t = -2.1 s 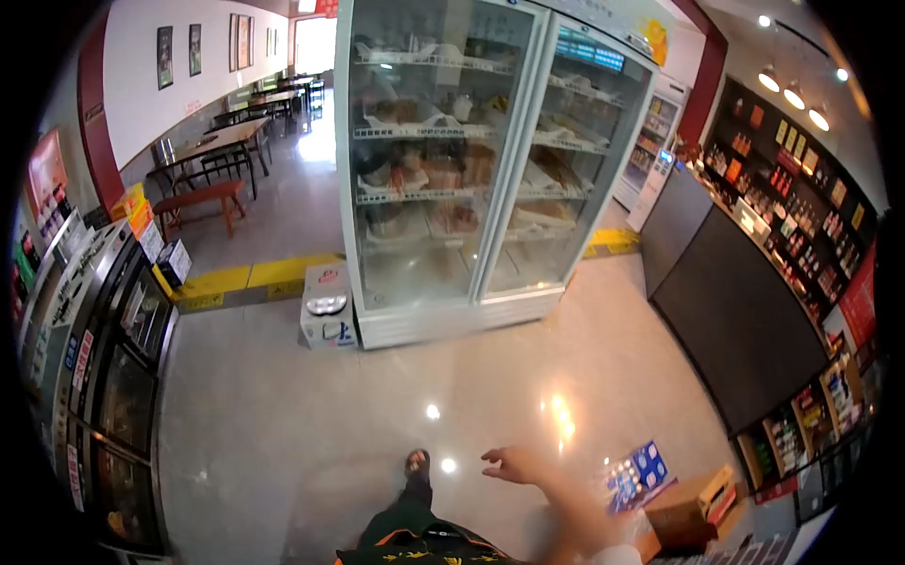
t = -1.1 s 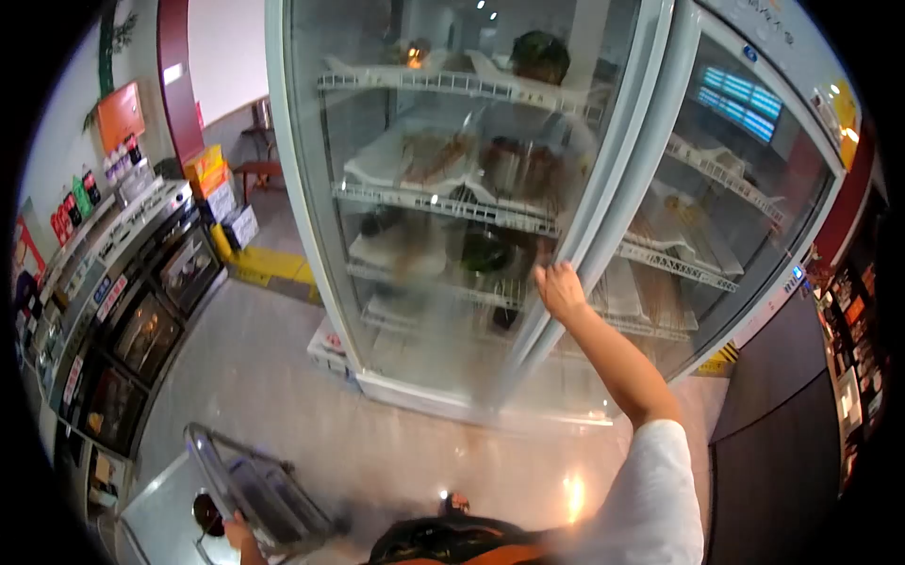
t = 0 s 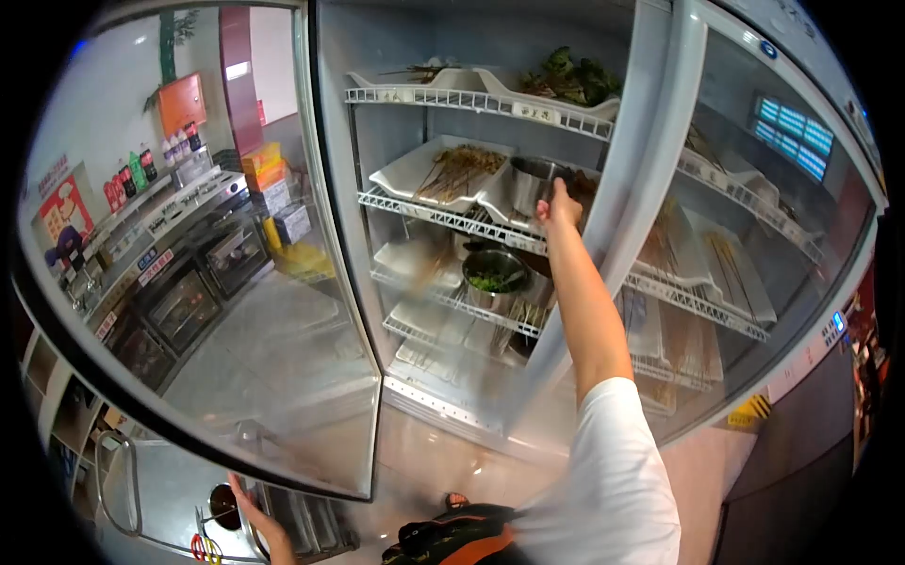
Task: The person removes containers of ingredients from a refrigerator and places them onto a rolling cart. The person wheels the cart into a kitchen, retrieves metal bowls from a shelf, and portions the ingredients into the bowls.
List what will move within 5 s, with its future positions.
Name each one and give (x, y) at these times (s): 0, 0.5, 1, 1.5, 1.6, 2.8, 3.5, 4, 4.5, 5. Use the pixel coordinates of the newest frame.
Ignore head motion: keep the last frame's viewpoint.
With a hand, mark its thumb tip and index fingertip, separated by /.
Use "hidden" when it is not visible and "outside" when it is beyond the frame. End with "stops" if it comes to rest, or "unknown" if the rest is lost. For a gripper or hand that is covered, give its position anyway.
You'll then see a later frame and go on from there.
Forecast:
nearly empty steel pot: (539, 188) (501, 196) (390, 368) (354, 403) (335, 415) hidden (199, 458) stops
steel pot of chopped scallions: hidden hidden (411, 301) (411, 301) (411, 301) (411, 301) (422, 338) (433, 371) (420, 374) (395, 386)
left hand: (234, 493)/(226, 474) (255, 438)/(232, 416) (330, 382)/(335, 348) (309, 431)/(304, 404) (290, 448)/(288, 420) (162, 481)/(164, 481) (337, 432)/(324, 429) (406, 373)/(408, 373) (382, 384)/(386, 374) (360, 399)/(366, 393)
right hand: (555, 180)/(549, 194) (539, 200)/(543, 211) (437, 366)/(445, 367) (383, 404)/(385, 386) (380, 418)/(376, 396) (428, 395)/(435, 387) (434, 305)/(436, 309) (458, 362)/(463, 364) (444, 360)/(449, 362) (430, 344)/(441, 348)

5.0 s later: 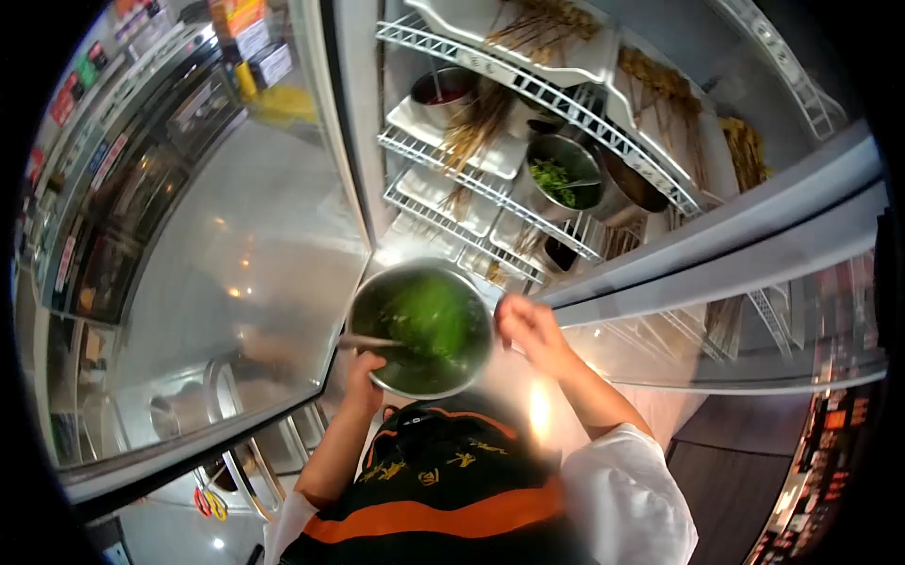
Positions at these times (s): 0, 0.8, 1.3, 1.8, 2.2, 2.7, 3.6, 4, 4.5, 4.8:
steel pot of chopped scallions: (420, 329) (431, 360) (437, 342) (408, 340) (425, 238) (502, 333) (492, 332) stops
steel pot of chopped cilantro: (560, 177) (565, 174) (568, 209) (542, 258) (439, 422) (451, 471) (441, 462) stops
metal cilantro spoon: (581, 184) (585, 180) (590, 194) (571, 226) (455, 369) (471, 426) (456, 440) (455, 450) (454, 464) (454, 473)
left hand: (375, 359)/(380, 341) (399, 393)/(396, 373) (402, 376)/(402, 373) (376, 370)/(375, 355) (391, 291)/(401, 276) (440, 379)/(452, 353) (429, 375)/(437, 340) (429, 371)/(439, 361) (431, 376)/(437, 342) (428, 374)/(436, 337)
right hand: (501, 311)/(514, 316) (587, 196)/(590, 203) (606, 237)/(607, 238) (601, 281)/(597, 276) (502, 410)/(505, 412) (461, 528)/(451, 520) (469, 492)/(464, 481) (482, 504)/(471, 485) (472, 502)/(452, 483) (502, 516)/(480, 498)

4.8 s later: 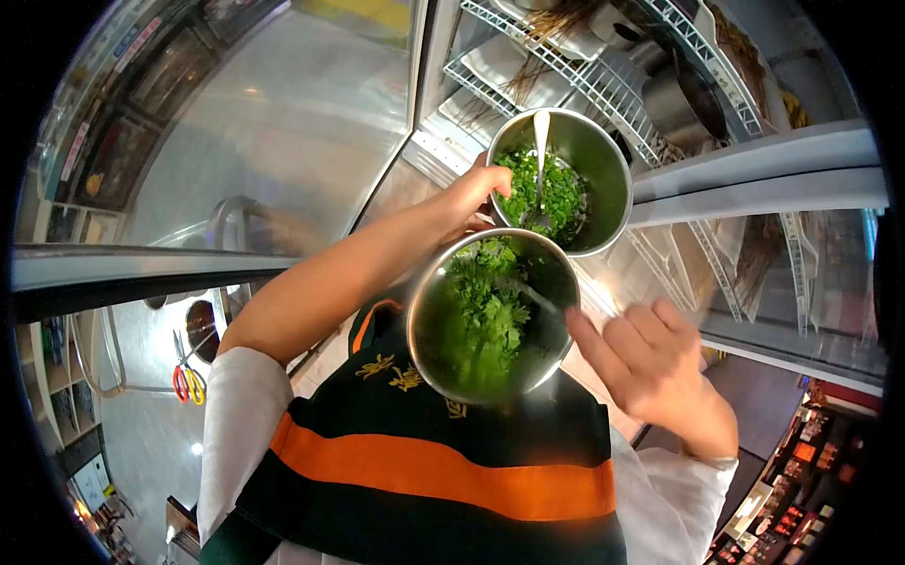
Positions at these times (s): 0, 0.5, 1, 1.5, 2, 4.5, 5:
steel pot of chopped scallions: (559, 182) (563, 189) (560, 183) (560, 180) (512, 155) (130, 369) (130, 369)
steel pot of chopped cilantro: (492, 315) (497, 318) (495, 313) (496, 311) (482, 302) (132, 318) (132, 318)
steel pot of yellow-green minced peppers: hidden hidden hidden hidden hidden (629, 18) (631, 45)
metal cilantro spoon: (537, 298) (527, 323) (558, 284) (545, 306) (522, 333) (112, 336) (112, 336)
left hand: (507, 189)/(511, 166) (514, 195)/(516, 173) (512, 193)/(513, 173) (512, 189)/(514, 173) (464, 178)/(470, 176) unknown
right hand: (604, 354)/(587, 316) (556, 327)/(552, 325) (596, 334)/(589, 303) (603, 372)/(585, 329) (548, 286)/(547, 290) unknown

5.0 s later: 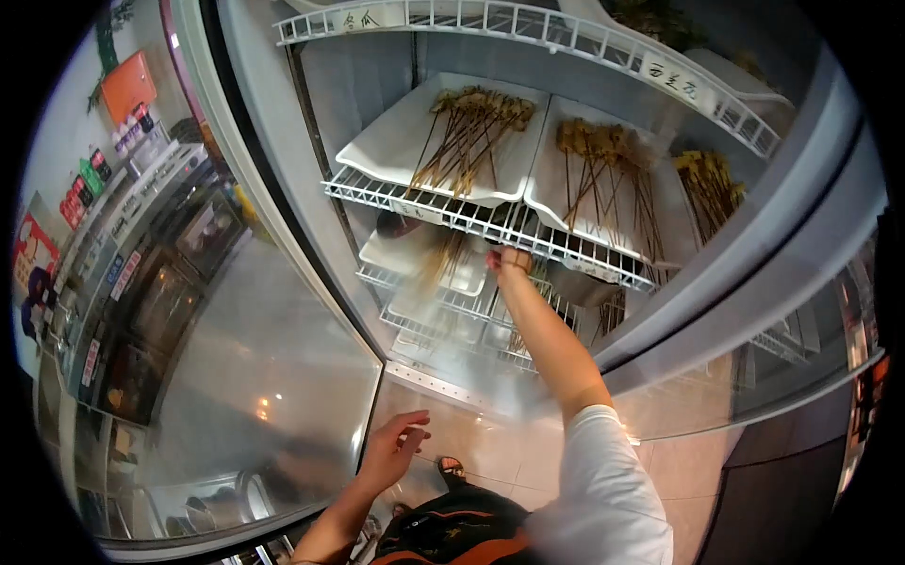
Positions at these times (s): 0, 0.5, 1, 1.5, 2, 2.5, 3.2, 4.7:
steel pot of yellow-green minced peppers: (506, 251) (449, 315) outside outside (225, 560) hidden hidden hidden
steel bowl of chopped red chilies: (399, 229) (399, 229) (399, 229) (399, 229) (399, 229) (399, 229) (384, 262) (398, 468)
metal chili spoon: hidden hidden hidden hidden hidden hidden (354, 233) (414, 493)
left hand: (418, 435)/(424, 418) (390, 376)/(384, 354) outside outside outside (284, 555)/(280, 555) (325, 389)/(323, 374) (353, 471)/(357, 425)
right hand: (502, 234)/(499, 236) (494, 322)/(498, 327) outside outside (387, 495)/(390, 491) (503, 241)/(503, 245) (413, 254)/(417, 261) (431, 485)/(426, 494)

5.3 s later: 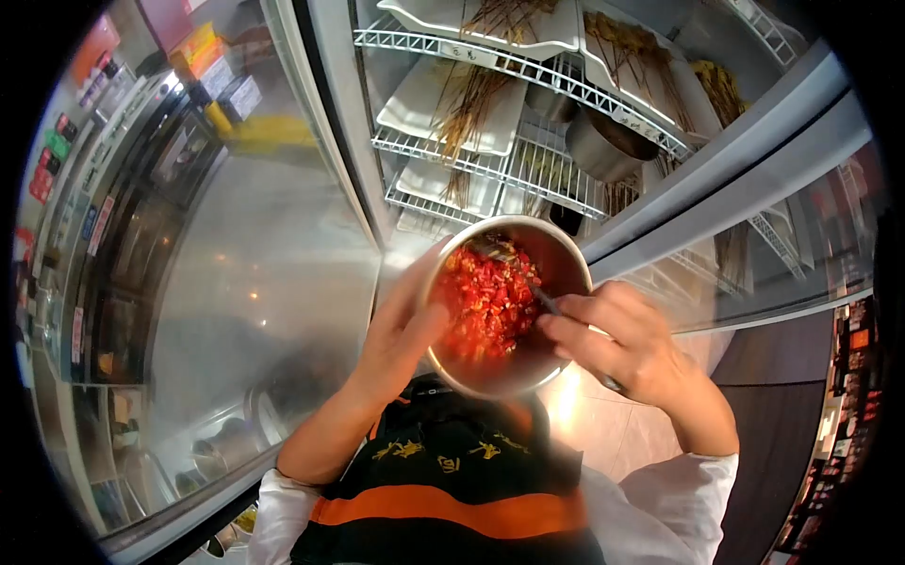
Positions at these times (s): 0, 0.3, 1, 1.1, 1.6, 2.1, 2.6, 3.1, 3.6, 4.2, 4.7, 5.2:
steel bowl of chopped red chilies: (506, 307) (509, 299) (577, 341) (603, 339) (420, 174) (416, 97) stops
steel pot of minced garlic: (553, 99) (553, 99) (553, 99) (553, 99) (553, 99) hidden hidden hidden (532, 105) (468, 271) (387, 447) (368, 525)
metal chili spoon: (546, 301) (576, 354) (656, 381) (611, 335) (448, 189) (440, 93) (438, 90) (436, 87) stops
metal garlic spoon: hidden hidden hidden hidden hidden hidden hidden hidden hidden (467, 201) outside outside
left hand: (438, 305)/(443, 250) (448, 300)/(446, 243) (472, 422)/(479, 251) (496, 468)/(490, 267) (389, 191)/(392, 188) (404, 104)/(406, 106) (399, 106)/(396, 116) (420, 127)/(399, 127) (435, 165)/(410, 153) (426, 307)/(401, 267) (376, 484)/(339, 437) (362, 548)/(346, 508)
right hand: (576, 359)/(568, 331) (637, 408)/(617, 385) (685, 443)/(704, 424) (697, 413)/(721, 435) (560, 246)/(555, 187) (530, 125)/(528, 125) (568, 83)/(564, 85) (572, 82)/(568, 83) (560, 104)/(559, 107) (523, 254)/(516, 252) (384, 450)/(368, 443) outside

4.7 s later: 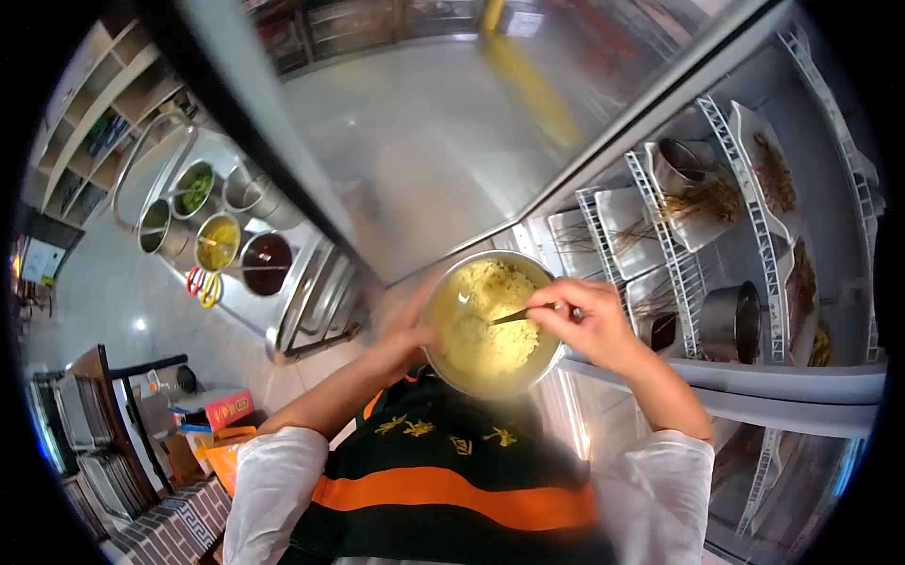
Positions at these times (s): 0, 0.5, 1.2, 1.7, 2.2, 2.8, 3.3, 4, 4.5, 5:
steel pot of minced garlic: (493, 323) (370, 368) (385, 359) (302, 350) (222, 317) (237, 293) stops
large steel pot of sesame paste: (730, 322) (730, 322) (730, 322) (730, 322) (730, 322) (730, 322) (733, 326) (728, 286) hidden hidden
metal garlic spoon: (518, 315) (471, 331) (414, 349) (349, 372) hidden hidden hidden hidden (263, 302) (263, 302)
left hand: (439, 342)/(445, 279) (330, 381)/(353, 336) (352, 370)/(361, 316) (278, 383)/(300, 363) (220, 350)/(232, 341) (265, 325)/(253, 314) (352, 326)/(345, 317) (485, 314)/(493, 297) (603, 360)/(619, 345) (569, 401)/(592, 381)
right hand: (536, 316)/(534, 297) (357, 411)/(339, 401) (424, 350)/(431, 352) (332, 449)/(317, 383) (359, 383)/(362, 362) (705, 330)/(693, 332) (735, 333)/(731, 335) (735, 332)/(734, 344) unknown

